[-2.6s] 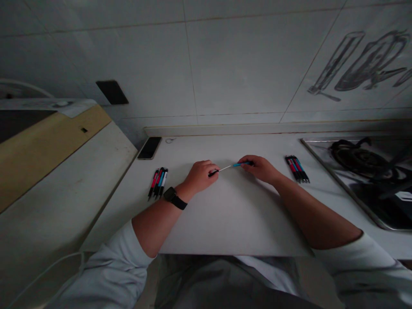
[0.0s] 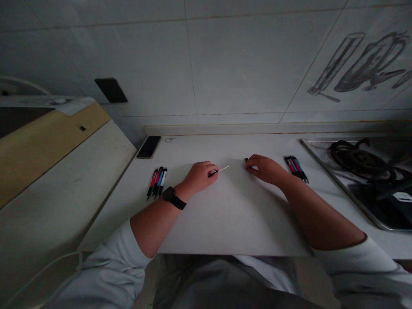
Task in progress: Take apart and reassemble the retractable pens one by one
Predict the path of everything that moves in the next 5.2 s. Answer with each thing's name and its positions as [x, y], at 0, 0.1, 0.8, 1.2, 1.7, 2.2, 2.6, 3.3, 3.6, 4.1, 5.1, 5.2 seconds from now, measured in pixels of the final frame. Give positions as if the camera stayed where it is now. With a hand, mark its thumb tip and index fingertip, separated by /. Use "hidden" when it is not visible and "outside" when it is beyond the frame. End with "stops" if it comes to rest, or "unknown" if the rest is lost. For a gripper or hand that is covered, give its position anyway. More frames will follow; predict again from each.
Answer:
thin white ink refill: [223, 168] [223, 168] [228, 168] [228, 167] [239, 150] [247, 167] [242, 166] [243, 170] stops
small dark pen spring: hidden hidden hidden hidden hidden hidden hidden [223, 168] [228, 163] [236, 154] [236, 165] [236, 165]
left hand: [216, 173]/[219, 173] [216, 173]/[219, 173] [219, 173]/[221, 170] [217, 171]/[218, 169] [216, 171]/[217, 172] [216, 173]/[217, 174] [217, 174]/[218, 175] [220, 172]/[221, 170] [220, 172]/[220, 171] [218, 169]/[216, 166] stops
right hand: [250, 168]/[245, 170] [249, 168]/[244, 168] [238, 169]/[236, 171] [240, 167]/[239, 169] [251, 151]/[252, 153] [243, 155]/[243, 159] [241, 155]/[242, 158] [224, 169]/[224, 170] [221, 169]/[222, 174] [238, 151]/[237, 152] [231, 158]/[230, 159] [224, 161]/[225, 164]

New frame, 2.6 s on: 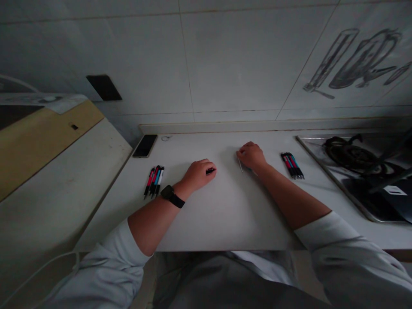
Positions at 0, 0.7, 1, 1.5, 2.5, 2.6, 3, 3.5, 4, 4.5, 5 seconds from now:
black pen grip section: [210, 171] [212, 168] [213, 170] [209, 166] [209, 166] [209, 166] [213, 160] [216, 158] [215, 159] [223, 151] [221, 165]
small dark pen spring: hidden [221, 166] [226, 160] [234, 151] [234, 162] stops
left hand: [215, 171]/[216, 173] [218, 170]/[219, 168] [218, 170]/[218, 169] [216, 167]/[214, 164] [215, 170]/[214, 164] [215, 169]/[214, 162] [213, 164]/[214, 158] [210, 159]/[210, 166] [210, 158]/[207, 167] [204, 161]/[204, 163] [200, 165]/[205, 167]
right hand: [238, 152]/[240, 155] [222, 167]/[222, 168] [219, 167]/[220, 171] [236, 149]/[235, 149] [229, 155]/[228, 157] [222, 159]/[223, 162] [219, 158]/[221, 165] [220, 156]/[223, 164] [218, 158]/[220, 160] [226, 149]/[223, 149] [223, 161]/[221, 161]

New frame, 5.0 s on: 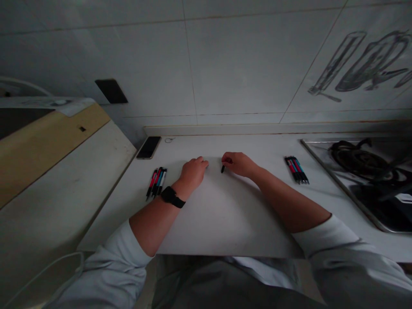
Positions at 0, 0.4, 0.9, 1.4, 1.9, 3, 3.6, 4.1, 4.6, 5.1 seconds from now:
left hand: [201, 167]/[207, 170] [204, 166]/[209, 165] [202, 165]/[206, 156] [208, 160]/[207, 163] [219, 174]/[210, 183] [220, 187]/[211, 192] [220, 187]/[211, 192] [222, 186]/[211, 192] [206, 167]/[209, 160] [208, 167]/[209, 168]
right hand: [225, 164]/[223, 164] [220, 166]/[219, 162] [220, 171]/[216, 162] [219, 171]/[215, 162] [243, 147]/[241, 149] [225, 191]/[233, 196] [226, 191]/[233, 196] [225, 187]/[232, 193] [227, 165]/[217, 160] [221, 166]/[218, 166]

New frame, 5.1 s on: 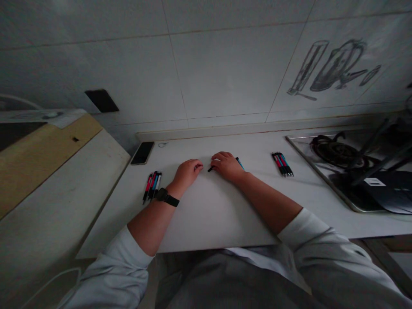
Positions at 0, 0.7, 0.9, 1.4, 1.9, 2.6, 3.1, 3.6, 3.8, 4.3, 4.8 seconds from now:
small silver pen tip cone: [200, 167] [210, 166] [209, 168] [209, 167] [209, 167] [209, 167] [209, 168] [209, 169] hidden hidden hidden
left hand: [202, 168]/[203, 168] [208, 169]/[209, 168] [209, 169]/[209, 167] [209, 170]/[209, 169] [209, 169]/[209, 168] [208, 169]/[209, 168] [209, 170]/[209, 169] [210, 172]/[211, 167] [211, 173]/[211, 171] stops
right hand: [214, 166]/[212, 166] [220, 169]/[217, 168] [219, 170]/[215, 168] [219, 169]/[217, 168] [219, 169]/[217, 167] [220, 170]/[218, 169] [218, 171]/[217, 168] [219, 170]/[218, 169] [217, 173]/[216, 172] [233, 160]/[230, 157] [228, 166]/[228, 165]

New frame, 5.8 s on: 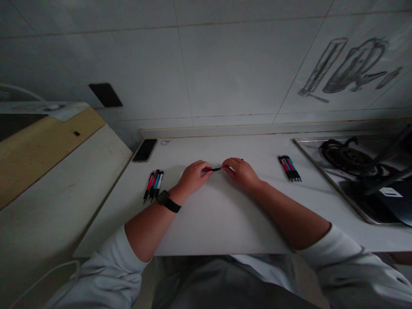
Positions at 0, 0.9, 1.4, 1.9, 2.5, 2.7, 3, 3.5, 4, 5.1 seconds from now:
thin white ink refill: [237, 166] [237, 166] [237, 166] [230, 170] [219, 175] [220, 176] [225, 161] [223, 164] [223, 169] [228, 173]
right hand: [224, 167]/[223, 169] [222, 172]/[221, 170] [243, 162]/[237, 161] [230, 170]/[228, 171] [223, 176]/[224, 176] [226, 174]/[225, 174] [232, 161]/[229, 161] [230, 164]/[226, 165] [225, 168]/[222, 170] [243, 153]/[243, 148]

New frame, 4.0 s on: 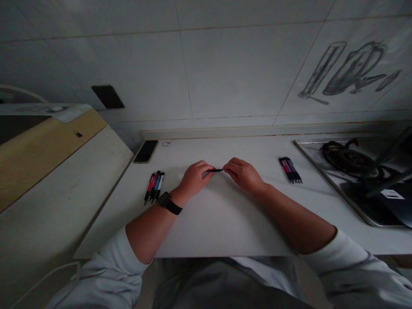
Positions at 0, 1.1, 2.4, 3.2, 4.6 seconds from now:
blue pen barrel with black clicker: [243, 163] [243, 163] [246, 157] [239, 161] [231, 165]
right hand: [226, 170]/[223, 171] [244, 154]/[244, 150] [246, 153]/[249, 153] [237, 157]/[242, 157] [229, 166]/[232, 163]

